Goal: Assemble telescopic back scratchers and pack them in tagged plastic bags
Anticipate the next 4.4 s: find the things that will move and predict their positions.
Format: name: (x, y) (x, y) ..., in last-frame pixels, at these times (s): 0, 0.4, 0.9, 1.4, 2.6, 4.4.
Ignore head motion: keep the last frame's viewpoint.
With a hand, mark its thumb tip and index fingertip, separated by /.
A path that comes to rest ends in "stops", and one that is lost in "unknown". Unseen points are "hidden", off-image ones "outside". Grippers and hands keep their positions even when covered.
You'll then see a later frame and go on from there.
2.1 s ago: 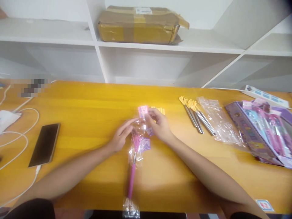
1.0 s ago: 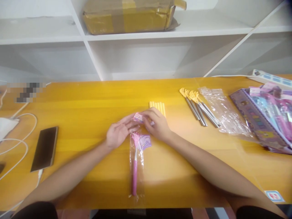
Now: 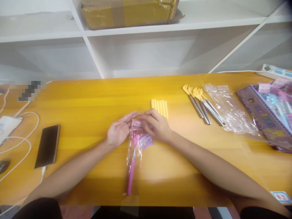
pink back scratcher in tagged clear bag: (134, 158) (135, 156) (135, 152) (135, 155) (136, 158) (290, 98)
left hand: (124, 119)/(137, 113) (131, 121)/(135, 109) (139, 128)/(141, 121) (138, 128)/(140, 122) (137, 126)/(141, 123) (136, 125)/(142, 122)
right hand: (144, 122)/(138, 117) (144, 114)/(143, 107) (145, 118)/(141, 118) (142, 126)/(138, 125) (143, 125)/(134, 116) (291, 97)/outside

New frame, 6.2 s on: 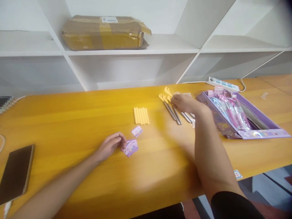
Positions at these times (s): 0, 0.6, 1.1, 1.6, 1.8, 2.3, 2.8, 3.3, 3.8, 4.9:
telescopic metal back scratcher with yellow claw: (173, 103) (151, 109) (151, 103) (146, 105) (148, 104) (142, 109) (142, 112) (146, 112) (148, 114) (147, 118)
yellow handle grip: (147, 116) (147, 116) (150, 115) (117, 139) stops
left hand: (122, 137)/(125, 142) (122, 138)/(125, 143) (124, 141)/(127, 140) (121, 138)/(125, 147) (117, 137)/(123, 148) (118, 136)/(124, 144) (119, 137)/(123, 143) (121, 136)/(125, 142) (120, 138)/(127, 140) (120, 139)/(126, 140)
right hand: (166, 103)/(167, 107) (146, 111)/(151, 114) (146, 107)/(152, 110) (141, 99)/(142, 112) (148, 93)/(144, 107) (141, 100)/(141, 110) (141, 105)/(139, 116) (161, 87)/(158, 95) (163, 90)/(162, 100) (159, 101)/(160, 104)

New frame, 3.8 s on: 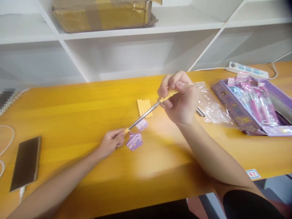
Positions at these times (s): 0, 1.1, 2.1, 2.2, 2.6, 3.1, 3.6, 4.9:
telescopic metal back scratcher with yellow claw: (154, 107) (153, 111) (147, 122) (146, 123) (140, 130) (140, 126) (138, 130) (137, 138)
yellow handle grip: (122, 134) (121, 136) (123, 137) (122, 138) (123, 139) (123, 136) (121, 134) (119, 143)
left hand: (123, 133)/(131, 134) (122, 134)/(130, 134) (125, 136)/(131, 135) (125, 135)/(132, 135) (126, 137)/(131, 142) (127, 133)/(131, 138) (125, 134)/(124, 134) (126, 145)/(120, 146)
right hand: (176, 75)/(173, 90) (168, 90)/(169, 94) (157, 107)/(155, 112) (154, 110)/(152, 115) (147, 118)/(146, 127) (147, 114)/(144, 119) (141, 131)/(141, 127) (146, 140)/(141, 134)

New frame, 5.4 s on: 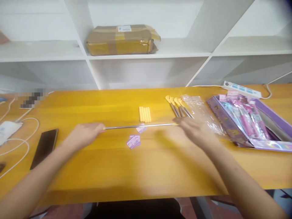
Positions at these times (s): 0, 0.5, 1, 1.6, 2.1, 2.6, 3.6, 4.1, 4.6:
telescopic metal back scratcher with yellow claw: (142, 126) (149, 128) (148, 129) (146, 127) (136, 118) (135, 119) (134, 119) (140, 120) (145, 123)
yellow handle grip: (98, 129) (81, 132) (79, 133) (82, 131) (120, 120) (120, 121) (118, 121) (111, 120) (80, 122)
left hand: (99, 131)/(96, 134) (86, 132)/(80, 135) (78, 133)/(77, 137) (87, 131)/(84, 134) (119, 121)/(120, 123) (121, 123)/(122, 124) (118, 121)/(120, 124) (107, 120)/(109, 122) (80, 122)/(82, 123)
right hand: (185, 126)/(174, 123) (220, 127)/(210, 122) (220, 127)/(213, 125) (211, 124)/(204, 123) (141, 118)/(140, 119) (142, 119)/(139, 120) (141, 119)/(140, 120) (162, 119)/(160, 120) (213, 125)/(209, 124)

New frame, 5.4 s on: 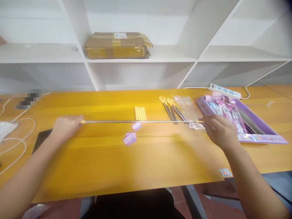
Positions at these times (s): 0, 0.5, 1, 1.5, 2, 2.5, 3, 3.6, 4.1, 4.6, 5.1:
telescopic metal back scratcher with yellow claw: (142, 122) (141, 122) (139, 123) (138, 121) (137, 121) (137, 122) (136, 123) (136, 122) (138, 116) (143, 123) (144, 124)
yellow handle grip: (78, 122) (77, 123) (79, 125) (116, 123) (123, 122) (123, 123) (123, 124) (122, 124) (108, 118) (80, 123) (81, 123)
left hand: (77, 122)/(75, 126) (79, 123)/(75, 127) (81, 126)/(78, 129) (113, 123)/(113, 126) (122, 123)/(123, 127) (123, 124)/(123, 127) (123, 124)/(123, 127) (122, 124)/(122, 127) (105, 119)/(105, 122) (80, 124)/(79, 127) (81, 124)/(79, 127)
right hand: (202, 122)/(199, 122) (199, 123)/(197, 122) (194, 122)/(192, 121) (153, 122)/(151, 122) (144, 121)/(141, 121) (145, 122)/(142, 122) (144, 122)/(141, 123) (143, 123)/(142, 123) (165, 115)/(161, 117) (201, 124)/(197, 124) (201, 125)/(198, 125)

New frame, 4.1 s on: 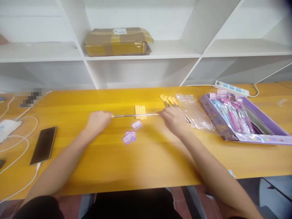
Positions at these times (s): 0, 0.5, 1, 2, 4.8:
telescopic metal back scratcher with yellow claw: (137, 115) (143, 122) (143, 123) (143, 125) (129, 112)
yellow handle grip: (107, 117) (79, 122) (81, 122) (79, 126) (118, 118)
left hand: (104, 118)/(104, 121) (80, 122)/(79, 125) (81, 123)/(79, 126) (80, 126)/(78, 129) (124, 118)/(122, 115)
right hand: (165, 114)/(161, 116) (203, 123)/(199, 123) (203, 125)/(200, 124) (206, 125)/(200, 125) (197, 96)/(202, 97)

